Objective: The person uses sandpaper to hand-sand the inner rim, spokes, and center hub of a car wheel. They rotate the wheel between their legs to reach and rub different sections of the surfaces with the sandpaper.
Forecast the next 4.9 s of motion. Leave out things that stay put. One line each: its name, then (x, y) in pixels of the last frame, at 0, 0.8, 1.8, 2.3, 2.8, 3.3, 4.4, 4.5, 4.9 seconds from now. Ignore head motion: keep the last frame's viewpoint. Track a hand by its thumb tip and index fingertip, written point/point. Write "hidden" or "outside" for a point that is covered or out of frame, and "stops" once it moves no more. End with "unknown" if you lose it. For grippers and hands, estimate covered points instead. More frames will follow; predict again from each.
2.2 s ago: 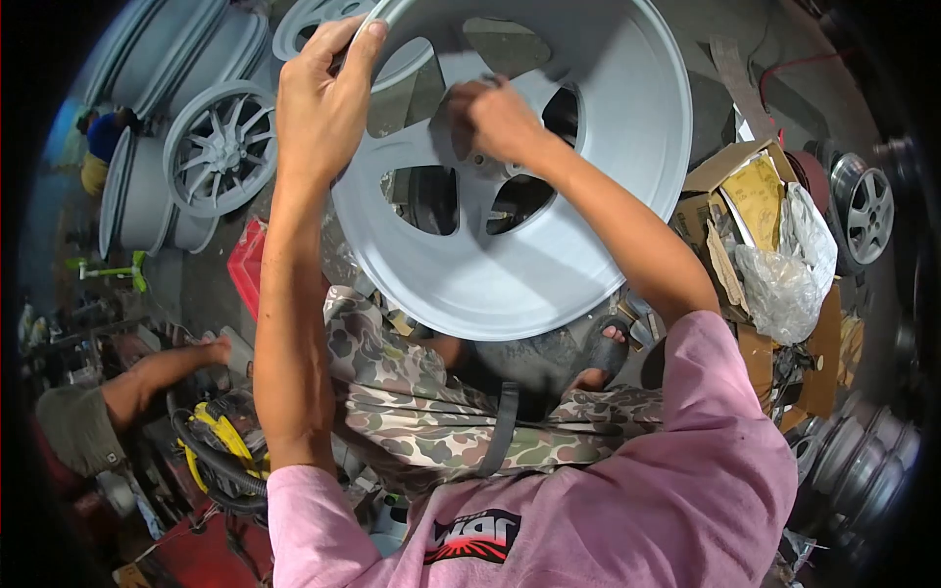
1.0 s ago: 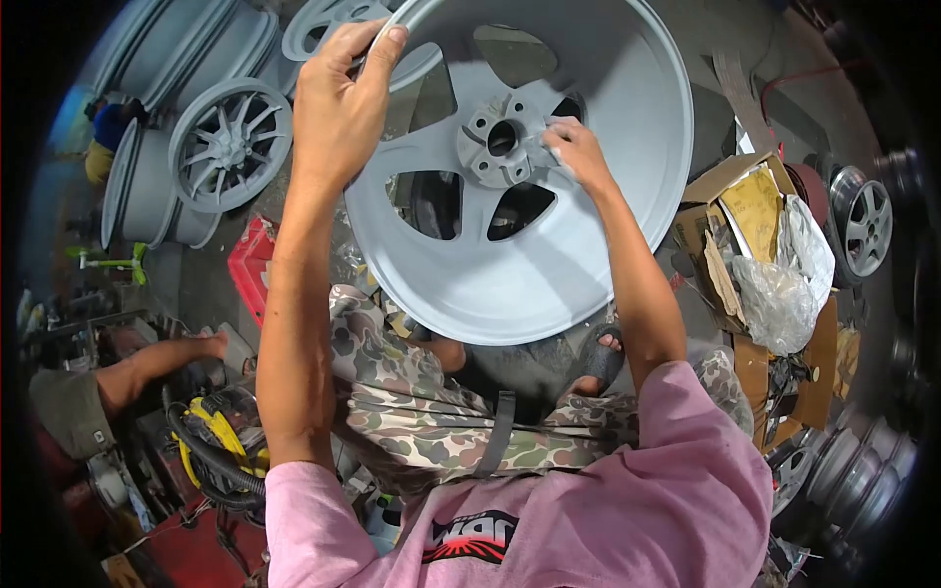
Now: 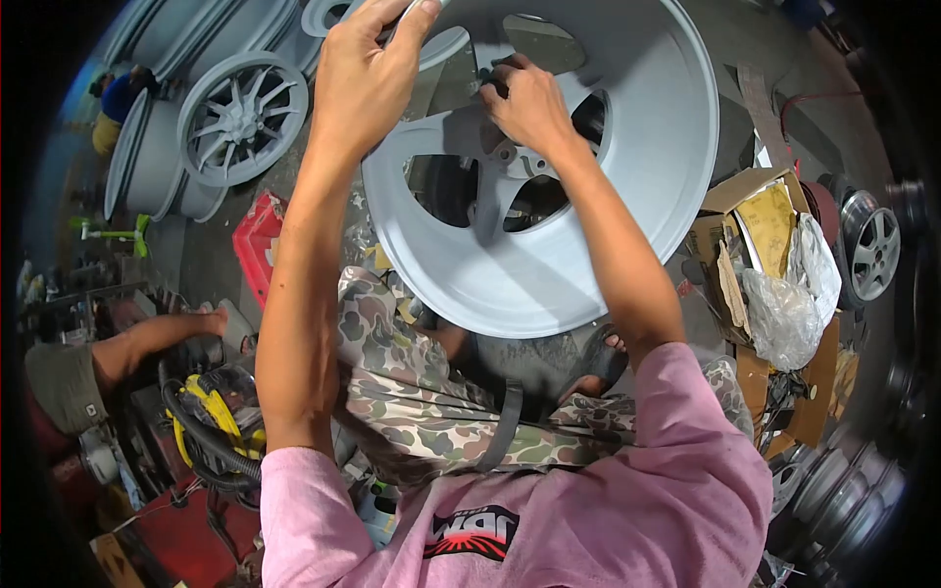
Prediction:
grey primed five-spoke car wheel: (535, 147) (530, 152) (536, 161) (528, 162) (533, 158) (541, 162) (526, 173) (524, 173) (527, 185)
small grey piece of sandpaper: (490, 82) (593, 169) (415, 146) (620, 190) (511, 284) (490, 261) (605, 193) (605, 194) (596, 237)
left hand: (434, 3)/outside (430, 3)/(436, 5) (441, 9)/(443, 14) (448, 28)/(433, 2) (449, 28)/(434, 9) (444, 44)/(432, 5) (460, 56)/(451, 45) (458, 53)/(452, 41) (485, 50)/(495, 14)
right hand: (483, 93)/(493, 86) (589, 178)/(589, 175) (409, 171)/(407, 172) (580, 227)/(599, 188) (524, 281)/(512, 263) (504, 275)/(502, 267) (589, 211)/(601, 191) (589, 212)/(602, 197) (581, 255)/(592, 233)

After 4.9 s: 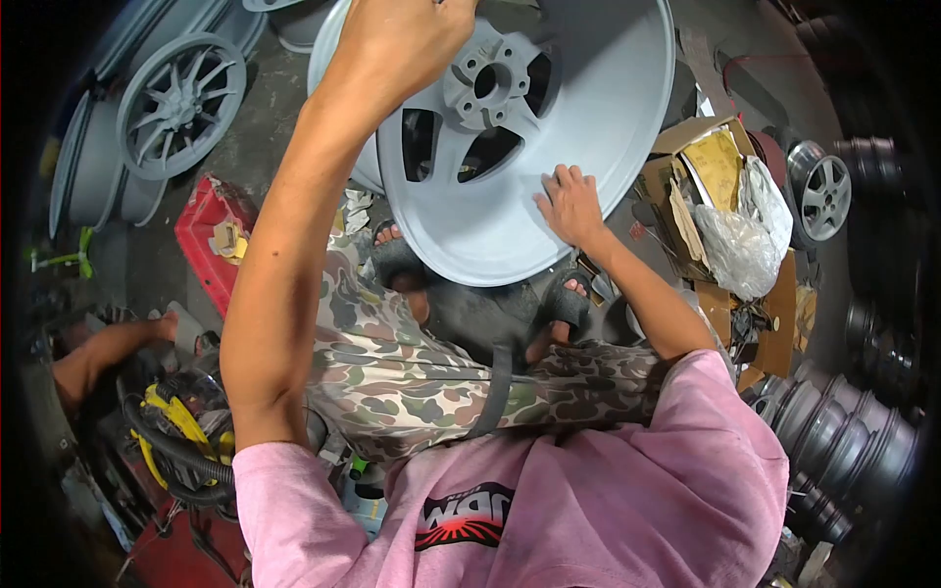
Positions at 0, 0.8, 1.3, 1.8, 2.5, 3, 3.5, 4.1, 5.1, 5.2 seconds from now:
grey primed five-spoke car wheel: (507, 103) (505, 115) (483, 123) (615, 158) (502, 130) hidden hidden (482, 125) stops
small grey piece of sandpaper: (551, 181) (484, 250) (605, 256) (579, 224) (537, 180) hidden hidden (536, 179) (537, 176) (540, 173)
left hand: outside outside/(341, 15) outside (649, 25)/outside outside unknown
right hand: (538, 199)/(546, 178) (493, 293)/(488, 246) (599, 254)/(601, 250) (604, 266)/(614, 262) (534, 186)/(535, 174) unknown

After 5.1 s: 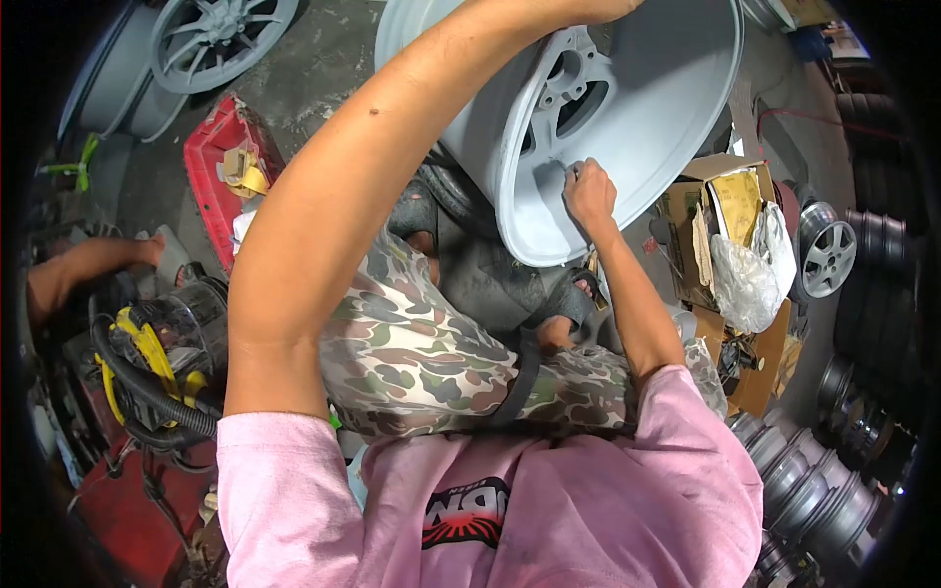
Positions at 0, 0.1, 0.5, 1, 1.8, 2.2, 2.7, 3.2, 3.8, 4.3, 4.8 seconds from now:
small grey piece of sandpaper: (573, 169) (577, 167) (575, 169) (568, 170) (576, 169) (576, 167) (576, 168) (577, 169) (576, 168) (574, 165) (665, 234)
right hand: (571, 170)/(576, 171) (572, 171)/(577, 172) (572, 171)/(577, 172) (566, 172)/(571, 171) (573, 170)/(577, 172) (573, 170)/(578, 172) (573, 169)/(578, 171) (575, 171)/(580, 172) (571, 173)/(576, 173) (570, 170)/(575, 171) (665, 231)/(671, 229)

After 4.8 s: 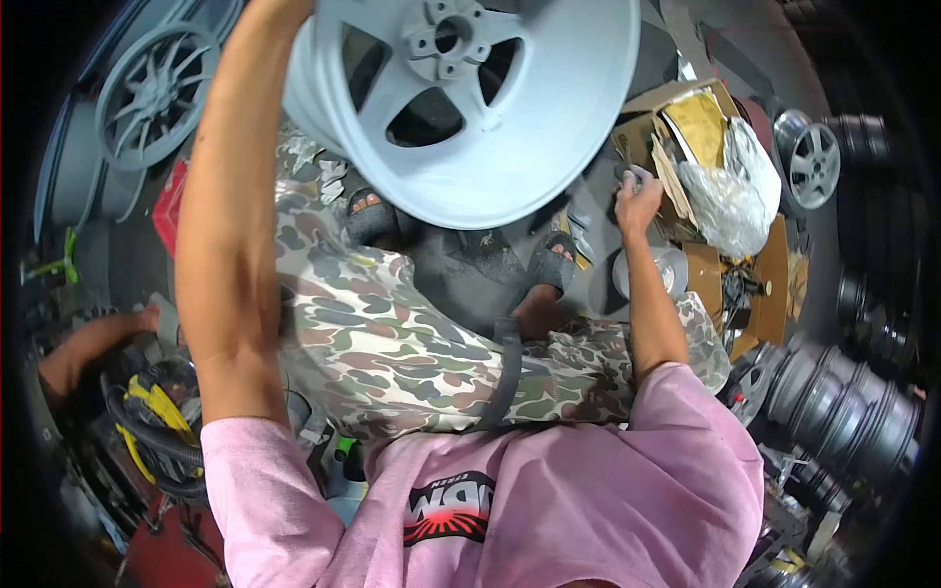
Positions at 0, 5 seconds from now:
small grey piece of sandpaper: (629, 176) (511, 128)
right hand: (628, 173)/(635, 170) (518, 136)/(510, 132)

